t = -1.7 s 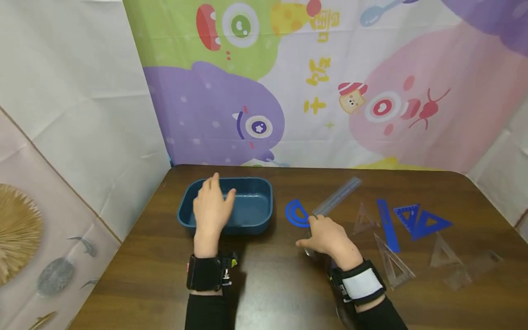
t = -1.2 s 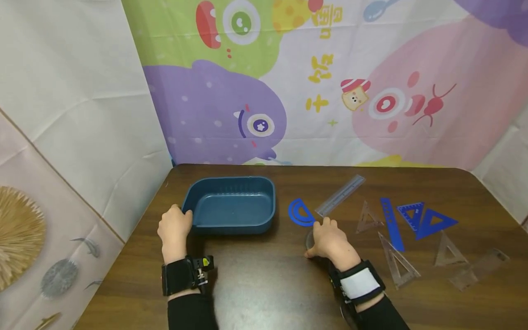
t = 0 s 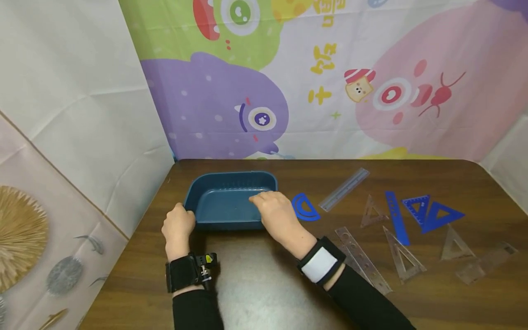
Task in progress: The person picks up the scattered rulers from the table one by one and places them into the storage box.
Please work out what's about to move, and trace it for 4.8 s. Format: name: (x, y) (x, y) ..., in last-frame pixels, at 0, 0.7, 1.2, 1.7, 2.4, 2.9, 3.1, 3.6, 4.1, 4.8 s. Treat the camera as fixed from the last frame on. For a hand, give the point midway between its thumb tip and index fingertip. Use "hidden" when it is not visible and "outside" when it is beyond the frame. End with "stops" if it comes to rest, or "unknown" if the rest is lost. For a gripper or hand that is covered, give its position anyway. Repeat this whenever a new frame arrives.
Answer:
blue plastic protractor: (304, 208) (304, 208) hidden hidden (290, 213) hidden hidden hidden (256, 196) hidden
right hand: (255, 201) (253, 211) (273, 178) (283, 200) (285, 208) (286, 210) (288, 206) (290, 191) (263, 194) (254, 208)

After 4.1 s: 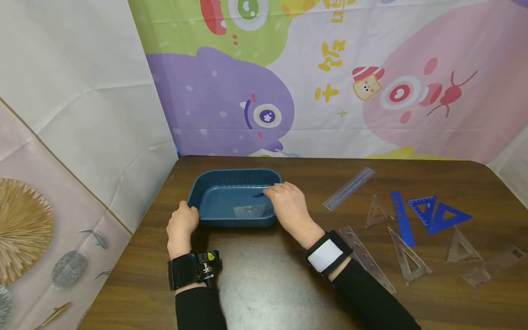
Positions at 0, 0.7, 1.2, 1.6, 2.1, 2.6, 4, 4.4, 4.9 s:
blue plastic protractor: (260, 194) hidden hidden (258, 209) stops
clear straight ruler: (349, 189) (349, 189) (349, 189) (349, 189) (349, 189) (352, 186) (354, 181) (352, 177) (334, 176)
right hand: (267, 192) (258, 206) (259, 207) (265, 196) (310, 181) (318, 199) (330, 199) (337, 193) (340, 197)

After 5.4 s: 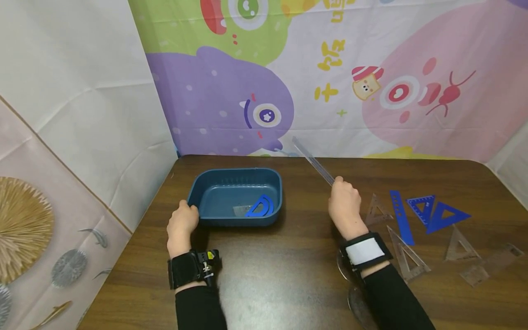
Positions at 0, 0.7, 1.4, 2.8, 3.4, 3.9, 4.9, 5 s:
clear straight ruler: (315, 163) (265, 181) (244, 206) (235, 209) (237, 205) stops
small clear set square: (377, 211) (377, 211) (377, 211) (377, 211) (377, 211) (377, 211) (373, 198) (373, 197)
right hand: (330, 189) (299, 184) (268, 195) (255, 208) (270, 195) (319, 179) (358, 207) (359, 211)

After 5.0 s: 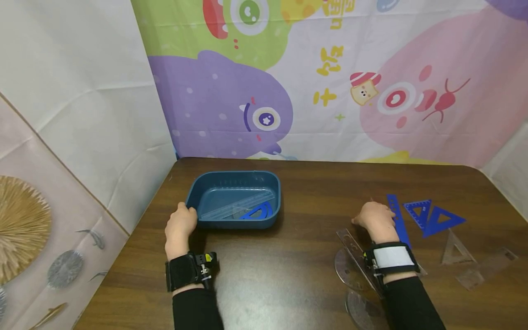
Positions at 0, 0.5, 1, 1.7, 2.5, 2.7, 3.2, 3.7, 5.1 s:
small clear set square: (370, 200) (364, 200) (359, 203) (358, 197) (311, 190) (293, 193) (259, 206) (248, 212) (246, 211)
right hand: (356, 214) (353, 216) (354, 215) (355, 206) (312, 198) (297, 201) (267, 205) (256, 213) (253, 212)

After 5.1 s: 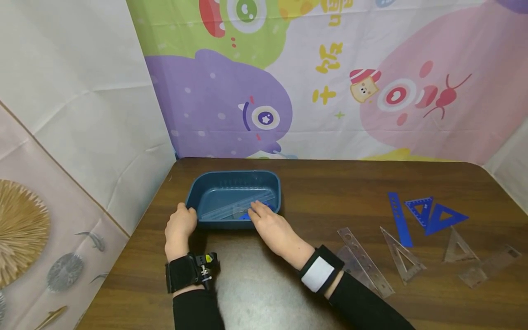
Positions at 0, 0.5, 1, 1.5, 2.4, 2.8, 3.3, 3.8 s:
blue straight ruler: (400, 220) (400, 220) (400, 220) (396, 203) (392, 205) (385, 206) (386, 205) (388, 202)
right hand: (253, 212) (276, 204) (323, 196) (379, 211) (382, 220) (379, 221) (384, 220) (386, 218)

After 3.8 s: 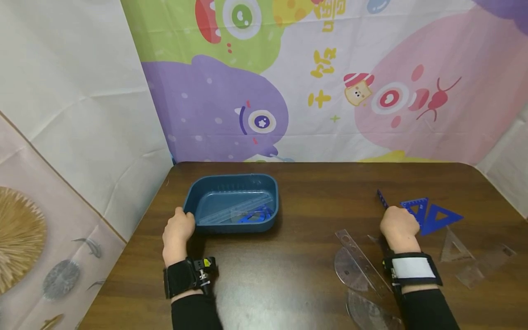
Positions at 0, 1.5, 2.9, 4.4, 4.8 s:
blue straight ruler: (384, 203) (303, 199) (255, 213) (247, 217) (246, 217)
right hand: (382, 219) (318, 202) (254, 215) (263, 217) (306, 208)

